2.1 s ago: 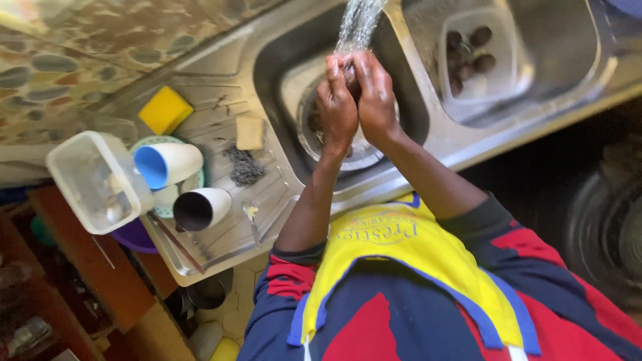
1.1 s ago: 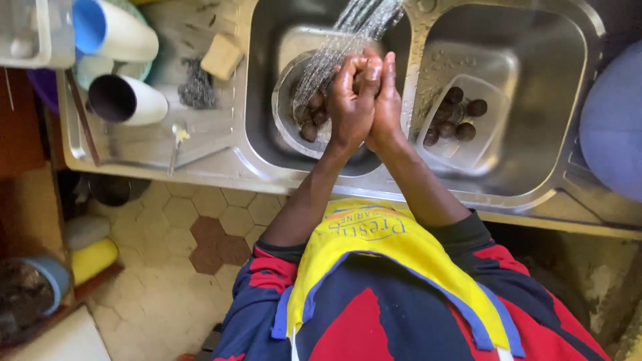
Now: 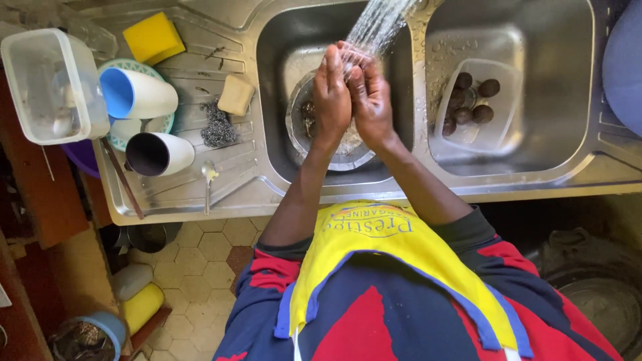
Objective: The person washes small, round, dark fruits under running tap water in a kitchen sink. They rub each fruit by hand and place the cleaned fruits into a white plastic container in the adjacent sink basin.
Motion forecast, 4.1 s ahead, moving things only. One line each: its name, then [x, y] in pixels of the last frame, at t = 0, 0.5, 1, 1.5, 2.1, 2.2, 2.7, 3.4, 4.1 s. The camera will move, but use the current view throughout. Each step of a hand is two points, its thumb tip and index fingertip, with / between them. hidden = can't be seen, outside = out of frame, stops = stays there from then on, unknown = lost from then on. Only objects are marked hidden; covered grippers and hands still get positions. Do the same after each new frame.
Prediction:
small round dark fruit: [351, 72] [355, 73] [356, 69] [349, 72] [350, 74] [355, 74] [341, 75] [352, 85] hidden
left hand: [334, 54]/[352, 54] [339, 54]/[351, 52] [346, 64]/[340, 50] [323, 65]/[343, 63] [332, 71]/[342, 65] [341, 71]/[346, 67] [341, 69]/[337, 62] [336, 73]/[342, 69] [367, 86]/[356, 90]
right hand: [356, 71]/[347, 53] [367, 58]/[351, 51] [371, 56]/[355, 60] [353, 65]/[329, 58] [347, 81]/[342, 54] [356, 73]/[342, 59] [352, 62]/[333, 73] [362, 69]/[349, 60] [367, 67]/[364, 71]

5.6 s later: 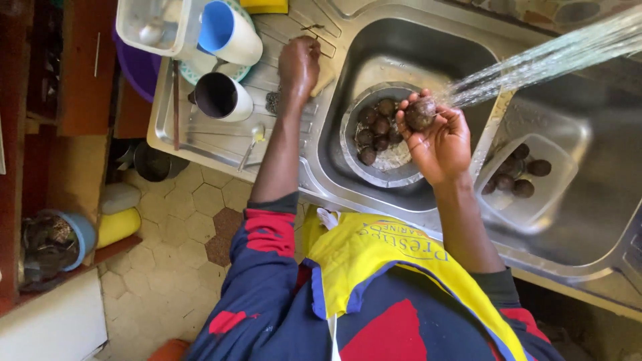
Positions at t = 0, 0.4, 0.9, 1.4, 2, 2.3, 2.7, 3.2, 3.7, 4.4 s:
small round dark fruit: [420, 113] [436, 111] [520, 169] [511, 187] [513, 211] stops
small round dark fruit: hidden hidden hidden hidden hidden [416, 133] [422, 119] [429, 131] [424, 121] [420, 119]
left hand: [315, 51]/[321, 54] [361, 90]/[365, 84] [346, 123]/[349, 116] [362, 103]/[363, 96] [412, 146]/[414, 140] [428, 149]/[425, 140] [414, 110]/[421, 103] [426, 106]/[436, 120] [418, 108]/[422, 121] [409, 99]/[422, 99]
right hand: [440, 108]/[427, 94] [454, 108]/[433, 97] [502, 162]/[527, 155] [501, 182]/[521, 175] [475, 175]/[497, 157] [462, 180]/[474, 163] [433, 112]/[431, 106] [442, 127]/[438, 105] [437, 120]/[438, 101] [426, 122]/[422, 102]

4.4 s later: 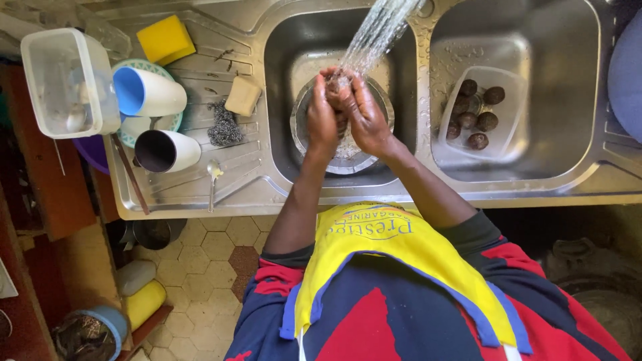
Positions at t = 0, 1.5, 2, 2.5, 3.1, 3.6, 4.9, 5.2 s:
small round dark fruit: [339, 88] [345, 83] [346, 86] [348, 86] [356, 81] [352, 93] [348, 87] [348, 93]
left hand: [321, 74]/[340, 69] [329, 70]/[340, 45] [349, 82]/[338, 64] [352, 79]/[355, 85] [345, 81]/[349, 71] [337, 78]/[346, 80] [345, 81]/[345, 78] [334, 71]/[335, 68]
right hand: [337, 88]/[330, 72] [345, 93]/[345, 76] [358, 80]/[347, 73] [358, 71]/[341, 72] [365, 56]/[342, 73] [353, 78]/[336, 78] [363, 73]/[348, 54] [361, 80]/[344, 71]

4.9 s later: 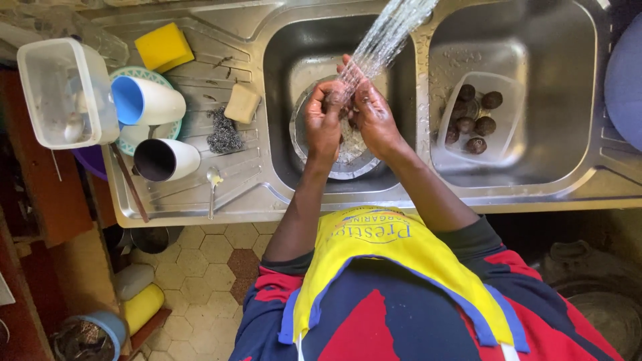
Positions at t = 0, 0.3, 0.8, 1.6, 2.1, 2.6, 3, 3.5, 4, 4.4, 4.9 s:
small round dark fruit: [346, 97] [346, 104] [333, 110] [416, 97] [464, 139] [465, 146] [466, 153] stops
small round dark fruit: hidden hidden hidden hidden hidden hidden [359, 127] [364, 97] [348, 101] [367, 101] [368, 104]
left hand: [343, 91]/[343, 88] [332, 82]/[334, 79] [226, 68]/[236, 77] [292, 127]/[290, 119] [287, 114]/[286, 109] [353, 137]/[366, 129] [362, 130]/[367, 120] [380, 110]/[355, 89] [340, 88]/[345, 85] [374, 96]/[373, 88] [381, 96]/[373, 83]
right hand: [361, 84]/[346, 64] [359, 89]/[342, 80] [342, 106]/[329, 90] [405, 99]/[416, 79] [456, 144]/[464, 130] [446, 131]/[473, 101] [407, 141]/[410, 118] [377, 82]/[372, 75] [352, 122]/[350, 99] [365, 111]/[373, 81] [383, 96]/[378, 76]

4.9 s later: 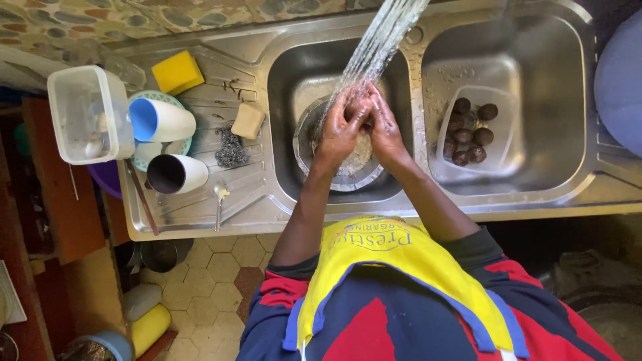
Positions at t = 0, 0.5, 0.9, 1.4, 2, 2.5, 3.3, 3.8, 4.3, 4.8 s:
small round dark fruit: [359, 107] [355, 111] [344, 111] hidden hidden [367, 102] [356, 97] [359, 89] [365, 103] [342, 102]
left hand: [369, 97]/[362, 87] [350, 100]/[348, 100] [348, 102]/[339, 97] [342, 96]/[342, 96] [338, 91]/[341, 81] [370, 100]/[363, 94] [358, 85]/[346, 75] [361, 89]/[351, 80] [356, 86]/[365, 85] [329, 76]/[340, 82]
right hand: [373, 99]/[369, 82] [363, 102]/[353, 105] [351, 94]/[340, 100] [352, 107]/[348, 92] [348, 98]/[337, 111] [389, 64]/[375, 65] [357, 69]/[347, 84] [352, 70]/[341, 63] [372, 77]/[360, 93] [351, 89]/[341, 92]

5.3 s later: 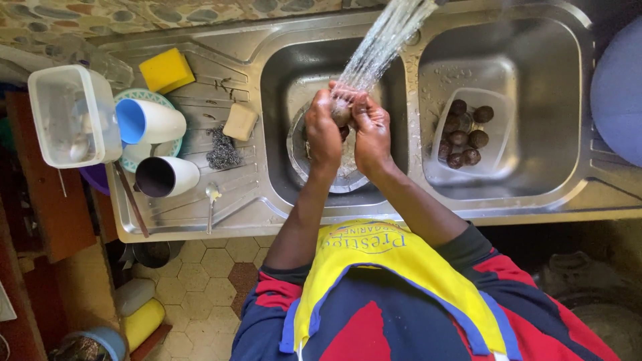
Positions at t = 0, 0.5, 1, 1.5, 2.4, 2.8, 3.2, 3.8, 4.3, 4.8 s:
small round dark fruit: [341, 111] [347, 108] [347, 110] [341, 111] [340, 119] [335, 111] [327, 113] [338, 107] [426, 108] [496, 116]
left hand: [323, 89]/[340, 96] [325, 89]/[328, 79] [336, 99]/[336, 87] [357, 114]/[328, 92] [327, 107]/[334, 107] [328, 100]/[334, 105] [308, 104]/[315, 95] [199, 78]/[218, 92] [288, 131]/[290, 129] [292, 124]/[295, 128]
right hand: [358, 89]/[341, 94] [361, 90]/[342, 85] [365, 97]/[345, 92] [359, 94]/[349, 97] [347, 97]/[335, 96] [334, 97]/[318, 85] [334, 113]/[327, 96] [359, 94]/[325, 94] [424, 109]/[435, 90] [493, 111]/[495, 104]

